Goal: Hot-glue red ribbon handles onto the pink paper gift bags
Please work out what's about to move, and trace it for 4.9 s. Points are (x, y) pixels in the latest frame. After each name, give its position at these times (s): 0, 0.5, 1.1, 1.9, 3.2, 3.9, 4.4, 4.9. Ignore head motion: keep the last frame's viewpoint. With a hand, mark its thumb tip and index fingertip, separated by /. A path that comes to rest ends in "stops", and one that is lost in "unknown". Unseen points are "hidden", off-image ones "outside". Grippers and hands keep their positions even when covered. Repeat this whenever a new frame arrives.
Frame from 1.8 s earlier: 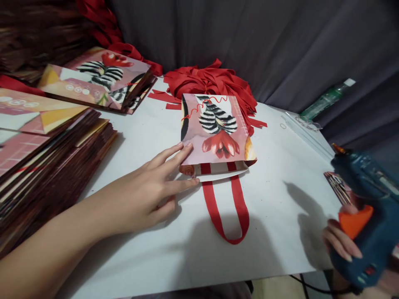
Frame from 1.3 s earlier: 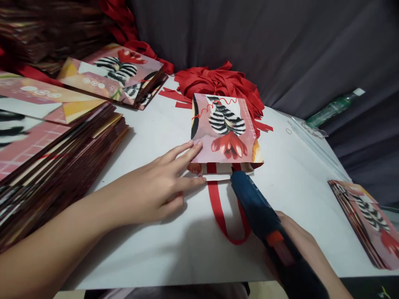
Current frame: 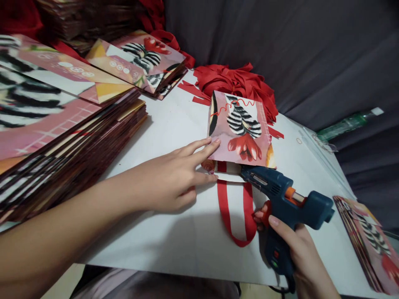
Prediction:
blue hot glue gun: (286, 203) (285, 204) (287, 206) (284, 208) (278, 215) (276, 203) (329, 227) (348, 222)
right hand: (269, 212)/(264, 208) (268, 217)/(264, 210) (269, 218)/(265, 212) (266, 221)/(268, 215) (260, 234)/(263, 225) (264, 219)/(266, 195) (306, 244)/(305, 214) (344, 224)/(330, 210)

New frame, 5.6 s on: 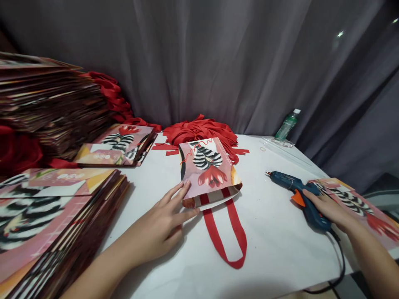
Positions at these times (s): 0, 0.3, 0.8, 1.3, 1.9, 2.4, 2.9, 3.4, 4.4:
blue hot glue gun: (310, 197) (305, 194) stops
left hand: (175, 222)/(201, 210) (178, 221)/(202, 210) (186, 220)/(204, 210) (185, 220)/(205, 209) (185, 217)/(202, 212) (185, 217)/(202, 212) (185, 220)/(202, 212) (186, 218)/(205, 210) (180, 218)/(195, 205)

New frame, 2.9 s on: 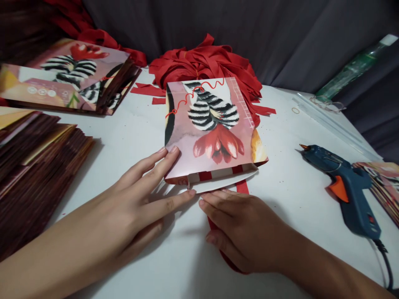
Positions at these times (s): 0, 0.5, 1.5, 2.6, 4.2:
left hand: (162, 209)/(192, 195) (164, 206)/(197, 195) (155, 203)/(182, 185) (203, 187)/(198, 186) (216, 187)/(198, 185)
right hand: (207, 237)/(201, 206) (240, 202)/(240, 204) (215, 186)/(214, 178) (210, 171)/(207, 171) (222, 175)/(217, 175)

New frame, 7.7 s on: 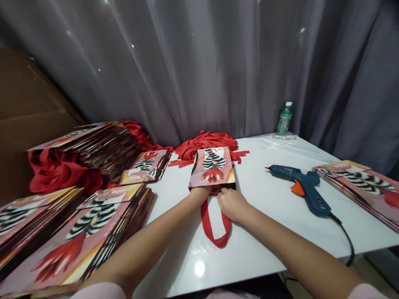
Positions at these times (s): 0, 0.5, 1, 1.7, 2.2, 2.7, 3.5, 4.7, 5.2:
right hand: (219, 197)/(218, 198) (218, 196)/(218, 197) (218, 197)/(219, 199) (211, 193)/(210, 191) (222, 194)/(223, 194) (213, 197)/(214, 198) (212, 198)/(212, 199) (211, 191)/(210, 192) (211, 191)/(209, 191)

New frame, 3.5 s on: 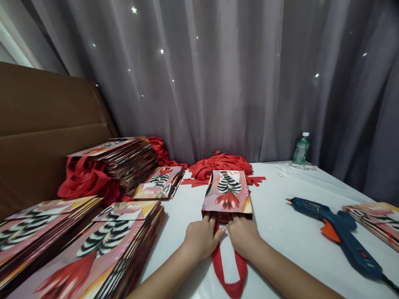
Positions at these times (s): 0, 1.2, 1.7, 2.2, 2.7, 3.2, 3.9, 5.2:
pink gift bag with red handle: (228, 194) (225, 189) (224, 191) (225, 191) (220, 194) (211, 195) (197, 189) (183, 186)
red ribbon strip: hidden hidden hidden hidden hidden (243, 189) (234, 194) (249, 213)
left hand: (221, 227)/(214, 217) (222, 216)/(220, 218) (221, 221)/(221, 223) (218, 218)/(222, 214) (212, 219)/(217, 212) (219, 217)/(217, 215) (199, 195)/(200, 205) (191, 195)/(190, 188)
right hand: (230, 225)/(229, 226) (228, 217)/(227, 217) (229, 216)/(226, 216) (231, 218)/(229, 216) (225, 226)/(225, 226) (246, 199)/(246, 194) (242, 205)/(240, 207) (227, 211)/(223, 209)

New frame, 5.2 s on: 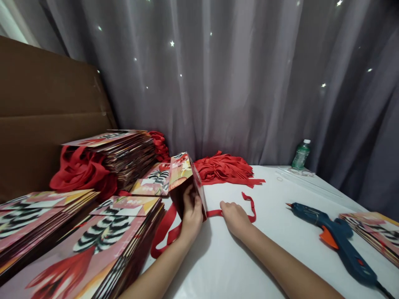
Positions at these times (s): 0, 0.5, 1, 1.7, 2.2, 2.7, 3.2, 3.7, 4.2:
pink gift bag with red handle: (187, 184) (196, 189) (202, 189) (209, 192) (208, 191) (207, 191) (208, 192) (215, 192) (221, 193)
red ribbon strip: (251, 216) (263, 229) (265, 229) (255, 221) (253, 223) (256, 225) (255, 226) (254, 225) (254, 229)
left hand: (196, 194)/(194, 187) (207, 198)/(208, 205) (213, 200)/(212, 209) (221, 207)/(220, 217) (219, 207)/(219, 216) (218, 206)/(217, 216) (220, 207)/(219, 217) (225, 212)/(222, 220) (229, 216)/(228, 220)
right hand: (228, 212)/(224, 210) (228, 231)/(224, 232) (229, 224)/(227, 228) (229, 229)/(233, 241) (227, 235)/(229, 220) (228, 231)/(226, 234) (229, 228)/(234, 244) (229, 232)/(234, 245) (229, 235)/(233, 253)

